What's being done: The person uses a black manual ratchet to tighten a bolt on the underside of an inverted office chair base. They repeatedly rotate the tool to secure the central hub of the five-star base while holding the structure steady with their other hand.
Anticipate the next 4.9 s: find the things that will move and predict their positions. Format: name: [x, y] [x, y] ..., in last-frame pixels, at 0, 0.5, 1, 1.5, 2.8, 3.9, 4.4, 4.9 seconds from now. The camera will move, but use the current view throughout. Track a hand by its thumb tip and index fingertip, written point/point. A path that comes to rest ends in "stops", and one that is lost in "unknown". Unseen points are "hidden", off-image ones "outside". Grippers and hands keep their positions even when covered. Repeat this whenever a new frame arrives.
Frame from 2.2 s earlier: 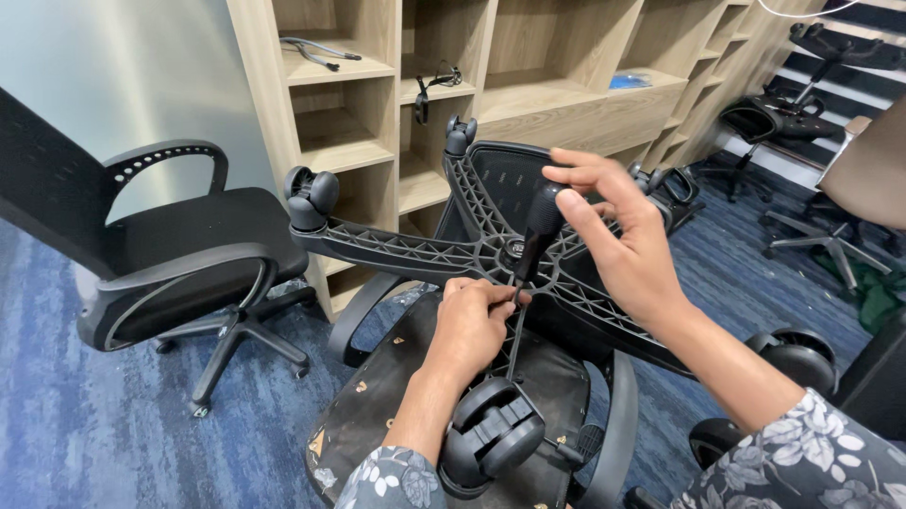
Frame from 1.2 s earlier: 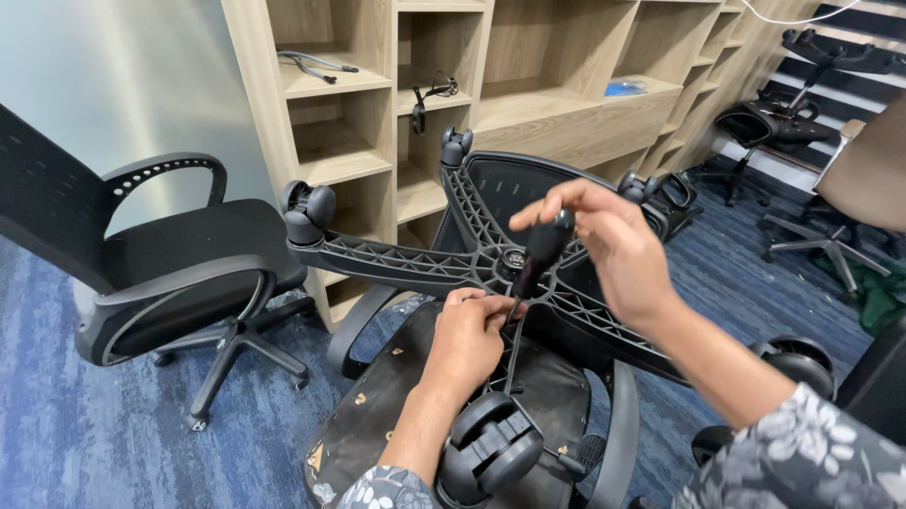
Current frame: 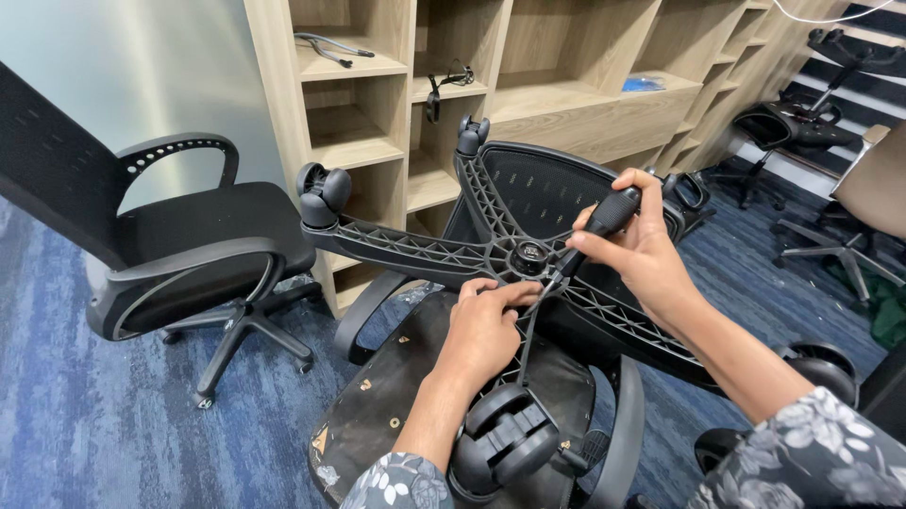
black-handled screwdriver: [590, 238] [561, 280] [575, 227] [587, 249] [558, 242] [630, 257] [624, 262] [628, 269]
left hand: [511, 319]/[535, 286] [503, 307]/[479, 283] [506, 301]/[493, 317] stops
right hand: [577, 245]/[611, 188] [553, 294]/[577, 258] [564, 236]/[587, 172] [572, 263]/[609, 207] [548, 267]/[561, 197] [618, 252]/[671, 207] [611, 253]/[668, 210] [613, 259]/[669, 216]

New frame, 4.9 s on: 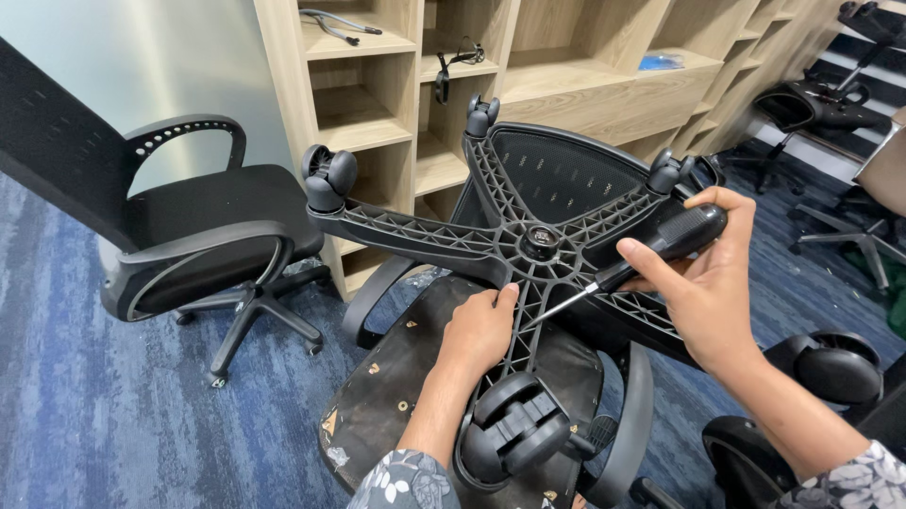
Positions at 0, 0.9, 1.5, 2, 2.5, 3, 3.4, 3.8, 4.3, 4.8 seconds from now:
black-handled screwdriver: [643, 257] [647, 262] [572, 276] [582, 219] [598, 241] [545, 326] [597, 231] [595, 232] [579, 234] [580, 242]
left hand: [509, 285]/[504, 303] [509, 285]/[505, 302] [511, 287]/[505, 304] [509, 287]/[502, 302] [510, 291]/[495, 299] [509, 292]/[495, 302] [512, 295]/[492, 294] [540, 301]/[543, 303] [535, 330]/[543, 312] [544, 327]/[541, 306]
right hand: [627, 247]/[688, 202] [636, 252]/[702, 213] [544, 305]/[573, 233] [558, 222]/[598, 156] [568, 255]/[623, 177] [519, 328]/[537, 286] [563, 245]/[615, 169] [564, 244]/[615, 170] [550, 263]/[599, 171] [549, 278]/[588, 191]

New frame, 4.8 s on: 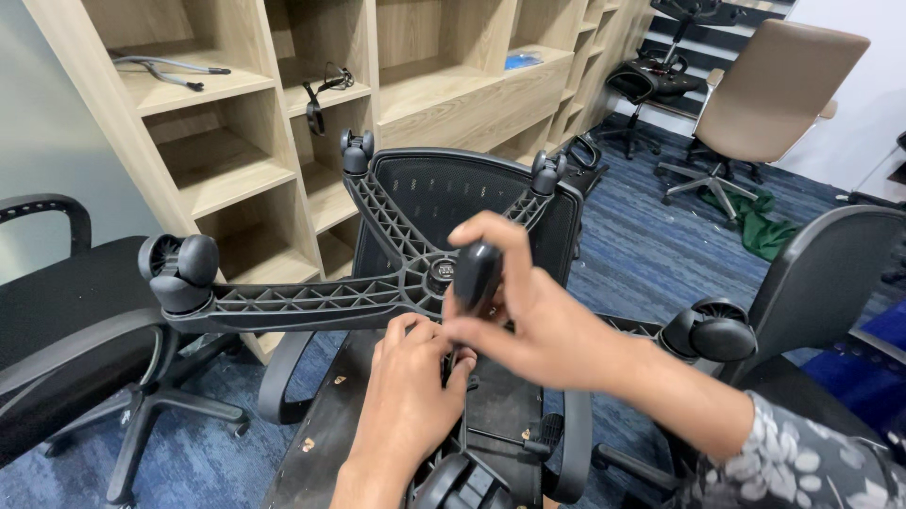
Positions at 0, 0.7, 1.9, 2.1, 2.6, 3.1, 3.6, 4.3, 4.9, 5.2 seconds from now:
black-handled screwdriver: [473, 287] [495, 262] [484, 269] [466, 271] [477, 266] [491, 272] [492, 272] [500, 271] [488, 265] [489, 272]
right hand: [451, 330]/[466, 234] [472, 286]/[504, 196] [485, 274]/[465, 213] [495, 269]/[463, 206] [492, 271]/[476, 201] [494, 279]/[503, 204] [488, 276]/[489, 214] [504, 269]/[486, 196] [501, 269]/[474, 212] [512, 254]/[482, 221]

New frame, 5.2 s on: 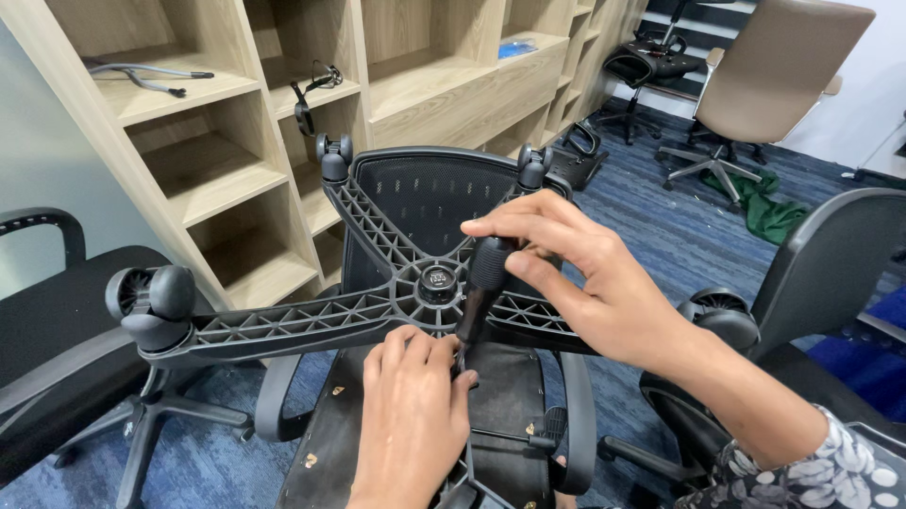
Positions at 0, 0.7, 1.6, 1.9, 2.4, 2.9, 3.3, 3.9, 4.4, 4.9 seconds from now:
black-handled screwdriver: [483, 284] [503, 283] [506, 296] [483, 299] [488, 297] [497, 284] [478, 279] [480, 280] [479, 269] [500, 273]
right hand: [507, 264]/[473, 230] [505, 280]/[496, 230] [490, 303]/[488, 255] [508, 313]/[472, 242] [500, 312]/[466, 236] [483, 299]/[472, 235] [506, 275]/[474, 217] [505, 280]/[470, 226] [497, 291]/[477, 203] [493, 277]/[489, 231]

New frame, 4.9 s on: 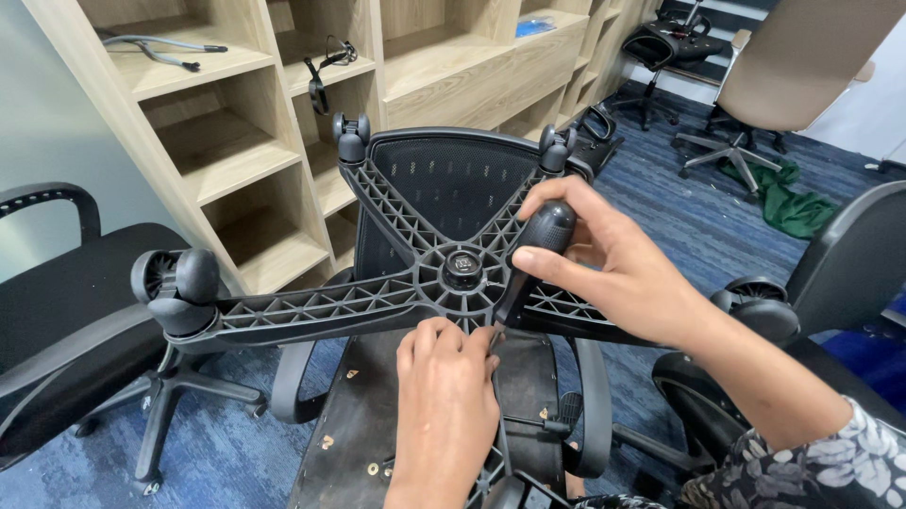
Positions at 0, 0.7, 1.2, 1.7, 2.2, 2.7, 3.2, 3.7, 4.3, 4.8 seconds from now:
black-handled screwdriver: [529, 260] [541, 268] [522, 262] [526, 262] [538, 265] [535, 265] [531, 268] [524, 271] [545, 280] [531, 290]
right hand: [523, 264]/[519, 216] [533, 271]/[519, 210] [551, 256]/[530, 203] [541, 267]/[531, 191] [542, 274]/[533, 203] [544, 271]/[535, 210] [538, 275]/[525, 213] [544, 278]/[516, 216] [569, 270]/[548, 222] [579, 288]/[542, 239]

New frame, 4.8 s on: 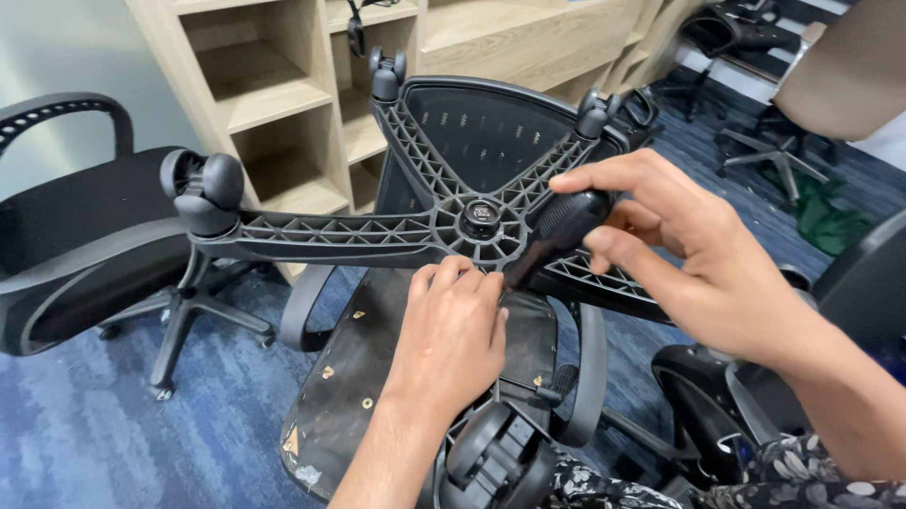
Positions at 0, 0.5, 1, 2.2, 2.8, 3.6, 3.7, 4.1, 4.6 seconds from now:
black-handled screwdriver: [548, 238] [557, 247] [565, 218] [546, 232] [524, 225] [511, 215] [498, 225] [476, 225] [515, 212]
left hand: [501, 312]/[498, 282] [503, 310]/[493, 296] [502, 307]/[500, 294] [494, 314]/[495, 296] [484, 312]/[480, 289] [476, 313]/[481, 293] [474, 312]/[475, 298] [472, 315]/[480, 302] [476, 310]/[490, 291]
right hand: [597, 241]/[567, 187] [574, 263]/[533, 212] [564, 236]/[561, 177] [538, 255]/[555, 188] [563, 215]/[523, 142] [545, 208]/[512, 151] [530, 226]/[495, 171] [482, 229]/[464, 168] [533, 207]/[524, 139]

